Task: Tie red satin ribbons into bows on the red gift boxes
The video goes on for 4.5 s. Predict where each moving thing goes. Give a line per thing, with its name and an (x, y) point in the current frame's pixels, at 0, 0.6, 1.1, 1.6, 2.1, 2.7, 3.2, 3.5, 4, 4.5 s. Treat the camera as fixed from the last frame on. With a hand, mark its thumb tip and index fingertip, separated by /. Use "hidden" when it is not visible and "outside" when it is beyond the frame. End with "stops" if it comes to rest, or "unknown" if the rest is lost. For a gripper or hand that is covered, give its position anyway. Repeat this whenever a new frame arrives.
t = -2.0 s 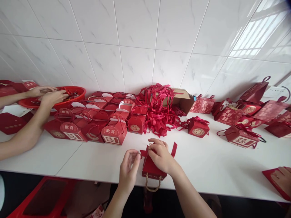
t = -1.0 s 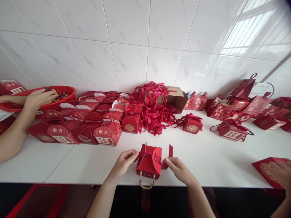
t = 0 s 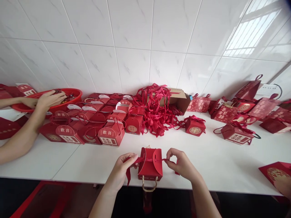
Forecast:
red satin ribbon: (151, 160) (152, 159) (154, 159) (153, 157) (152, 157) (152, 156) (155, 153) (154, 152) (155, 141) (152, 142)
left hand: (138, 155)/(134, 166) (140, 156)/(134, 165) (139, 180)/(140, 169) (132, 158)/(136, 155) (126, 158)/(124, 159) (114, 146)/(115, 147) (148, 130)/(149, 127) (150, 125)/(153, 131) (159, 138)/(157, 145) (146, 131)/(148, 130)
right hand: (168, 160)/(169, 161) (168, 158)/(165, 162) (168, 167)/(166, 178) (174, 155)/(169, 153) (178, 153)/(179, 152) (191, 146)/(190, 144) (176, 129)/(173, 133) (170, 128)/(167, 130) (161, 143)/(156, 136) (165, 140)/(153, 140)

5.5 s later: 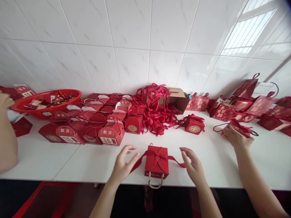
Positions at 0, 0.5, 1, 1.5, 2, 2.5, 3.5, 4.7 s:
red gift box with gold rope handle: (156, 162) (157, 161) (156, 161) (156, 163) (156, 164) (155, 163) (151, 166) (151, 167)
red satin ribbon: (157, 156) (157, 157) (156, 157) (157, 158) (157, 155) (155, 156) (156, 150) (152, 155)
left hand: (138, 153)/(137, 149) (155, 158)/(147, 161) (150, 153)/(141, 163) (145, 152)/(140, 153) (153, 152)/(154, 150) (146, 155)/(144, 152) (156, 137)/(160, 137) (149, 156)/(148, 157)
right hand: (181, 153)/(179, 150) (165, 159)/(171, 168) (168, 160)/(175, 174) (174, 153)/(174, 164) (170, 158)/(166, 154) (161, 154)/(158, 156) (154, 155)/(154, 165) (155, 161)/(154, 151)

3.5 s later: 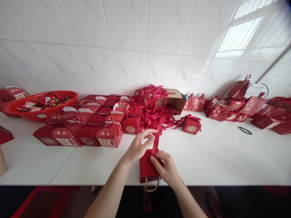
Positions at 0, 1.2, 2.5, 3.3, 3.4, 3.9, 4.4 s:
red gift box with gold rope handle: (150, 167) (150, 167) (151, 173) (151, 171) stops
red satin ribbon: (155, 150) (150, 156) (153, 165) stops
left hand: (154, 137)/(158, 137) (147, 157)/(147, 158) (147, 162)/(150, 162) (147, 161)/(152, 159) (147, 161)/(152, 160) (144, 159)/(146, 160) (145, 163)/(147, 162)
right hand: (152, 156)/(153, 166) (153, 161)/(152, 151) (161, 160)/(157, 154) (158, 158)/(150, 155) (158, 158)/(148, 157) (159, 162)/(147, 165) (158, 163)/(146, 169)

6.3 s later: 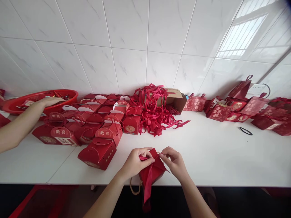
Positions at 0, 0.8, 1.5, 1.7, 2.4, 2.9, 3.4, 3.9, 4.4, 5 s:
red gift box with gold rope handle: (152, 170) (152, 168) (203, 150) (251, 132) stops
red satin ribbon: (152, 162) (153, 162) (206, 144) (253, 125) stops
red gift box with rounded flaps: (97, 153) (97, 153) (92, 157) (99, 158) (121, 163) (132, 155) stops
red satin ribbon: hidden hidden hidden hidden (166, 128) (153, 175) (163, 189) (174, 172) (170, 170) (146, 156)
left hand: (154, 160)/(153, 162) (144, 153)/(142, 152) (106, 162)/(87, 158) unknown
right hand: (160, 154)/(160, 158) (171, 170)/(165, 151) (196, 159)/(218, 152) (197, 152)/(213, 149) (163, 128)/(163, 131) (153, 192)/(157, 190) (186, 187)/(188, 194) (218, 150)/(218, 151) (195, 146)/(196, 139) (149, 156)/(150, 162)

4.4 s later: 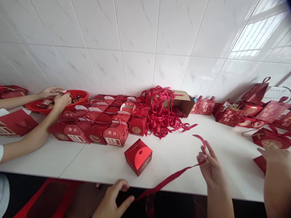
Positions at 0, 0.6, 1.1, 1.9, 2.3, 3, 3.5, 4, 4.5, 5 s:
red gift box with rounded flaps: (138, 157) (139, 157) (140, 157) (140, 157) (138, 159) (151, 164) (153, 166) stops
red satin ribbon: (177, 174) (153, 158) (153, 168) (153, 168) (146, 169) (156, 185) (164, 179) (152, 168) (152, 157) (157, 159)
right hand: (204, 151)/(205, 144) (156, 158)/(156, 164) (156, 167)/(157, 174) (154, 165)/(154, 169) (147, 154)/(145, 153) (150, 149)/(151, 159) (149, 153)/(151, 162) (152, 152)/(149, 153) (168, 161)/(166, 155) (171, 160)/(175, 166)

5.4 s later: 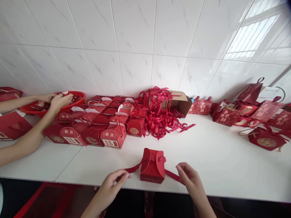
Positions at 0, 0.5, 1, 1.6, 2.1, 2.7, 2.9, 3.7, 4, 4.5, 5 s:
red satin ribbon: (154, 160) (152, 157) (152, 159) (152, 158) (155, 148) (158, 137) (157, 137) (152, 145) (152, 157) (151, 158) (154, 161)
left hand: (129, 172)/(130, 176) (130, 165)/(129, 153) (123, 165)/(124, 162) (113, 138)/(112, 135) (152, 129)/(156, 130) (155, 133)/(153, 143) (157, 138)/(156, 138) (130, 138)/(123, 125) (115, 157)/(114, 151) (147, 160)/(143, 159) (148, 162)/(139, 161)
right hand: (176, 166)/(175, 168) (172, 162)/(173, 152) (178, 161)/(177, 158) (194, 140)/(189, 138) (170, 127)/(167, 133) (161, 135)/(155, 132) (161, 139)/(155, 137) (185, 146)/(181, 143) (198, 164)/(198, 159) (160, 157)/(162, 157) (170, 159)/(176, 167)

